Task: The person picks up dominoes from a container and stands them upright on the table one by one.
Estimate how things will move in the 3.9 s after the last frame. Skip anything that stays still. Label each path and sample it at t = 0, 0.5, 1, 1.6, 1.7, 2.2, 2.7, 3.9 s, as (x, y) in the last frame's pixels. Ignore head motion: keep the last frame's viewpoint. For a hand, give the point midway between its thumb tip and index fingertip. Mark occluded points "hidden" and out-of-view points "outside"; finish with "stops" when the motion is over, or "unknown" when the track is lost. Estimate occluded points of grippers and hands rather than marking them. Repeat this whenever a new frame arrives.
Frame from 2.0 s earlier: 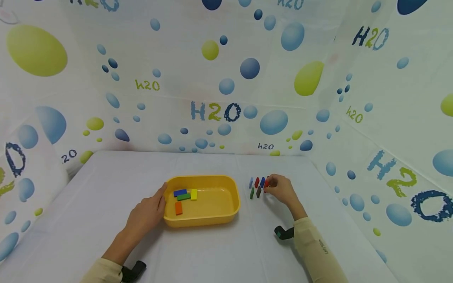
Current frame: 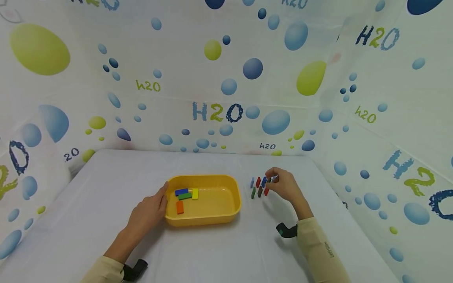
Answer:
right hand: (260, 180) (239, 179) (217, 178) (199, 184) (197, 185) (189, 189) (189, 193) (188, 198)

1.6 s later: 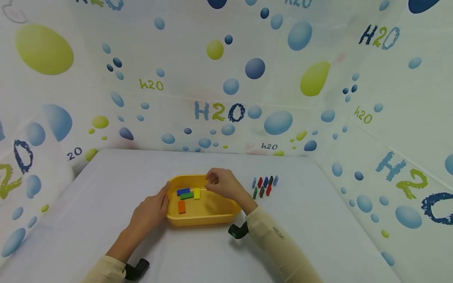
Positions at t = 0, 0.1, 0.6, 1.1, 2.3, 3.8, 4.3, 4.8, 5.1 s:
yellow domino: (197, 193) (197, 193) (197, 193) (197, 193) (197, 194) (195, 191) (198, 189) (202, 186) (205, 184)
right hand: (200, 183) (199, 184) (191, 188) (190, 192) (190, 197) (188, 193) (191, 191) (195, 188) (199, 187)

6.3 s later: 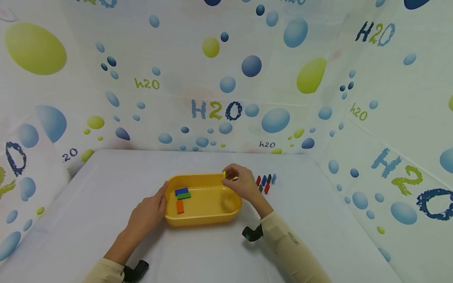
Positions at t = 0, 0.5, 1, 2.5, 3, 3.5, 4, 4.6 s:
yellow domino: (224, 175) (235, 173) (244, 172) (267, 170) (272, 171) (274, 175) (273, 180) (272, 183)
right hand: (217, 176) (227, 175) (236, 173) (259, 170) (264, 172) (267, 175) (267, 180) (266, 184)

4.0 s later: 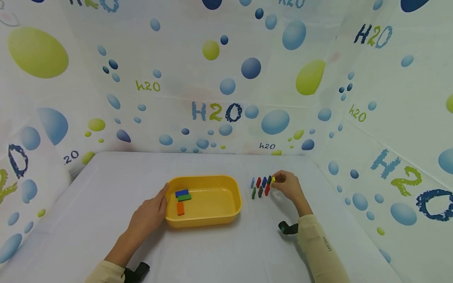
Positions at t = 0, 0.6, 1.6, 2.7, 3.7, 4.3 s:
right hand: (267, 181) (266, 185) (267, 185) (221, 184) (181, 203) (177, 210)

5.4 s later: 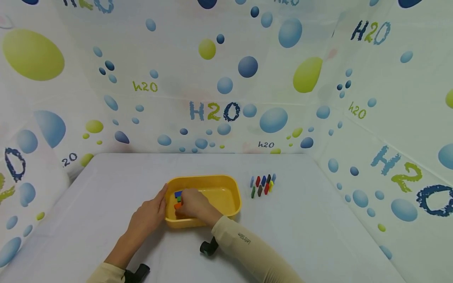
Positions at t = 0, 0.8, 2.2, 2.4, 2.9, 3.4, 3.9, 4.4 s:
orange domino: (178, 206) (177, 199) (206, 183) (211, 182) (220, 182) (230, 184) (238, 186) (243, 187)
right hand: (174, 211) (172, 203) (199, 187) (204, 186) (212, 186) (222, 187) (231, 189) (236, 191)

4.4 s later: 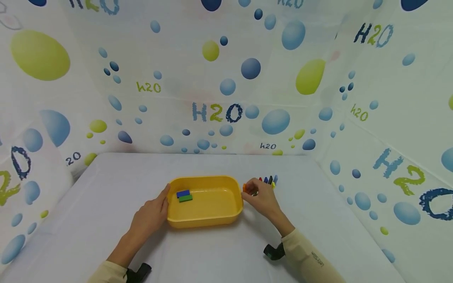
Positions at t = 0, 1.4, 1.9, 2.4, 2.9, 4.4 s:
orange domino: (245, 188) (256, 197) (257, 200) stops
right hand: (238, 192) (249, 201) (250, 202) (254, 200) (233, 192) (179, 197)

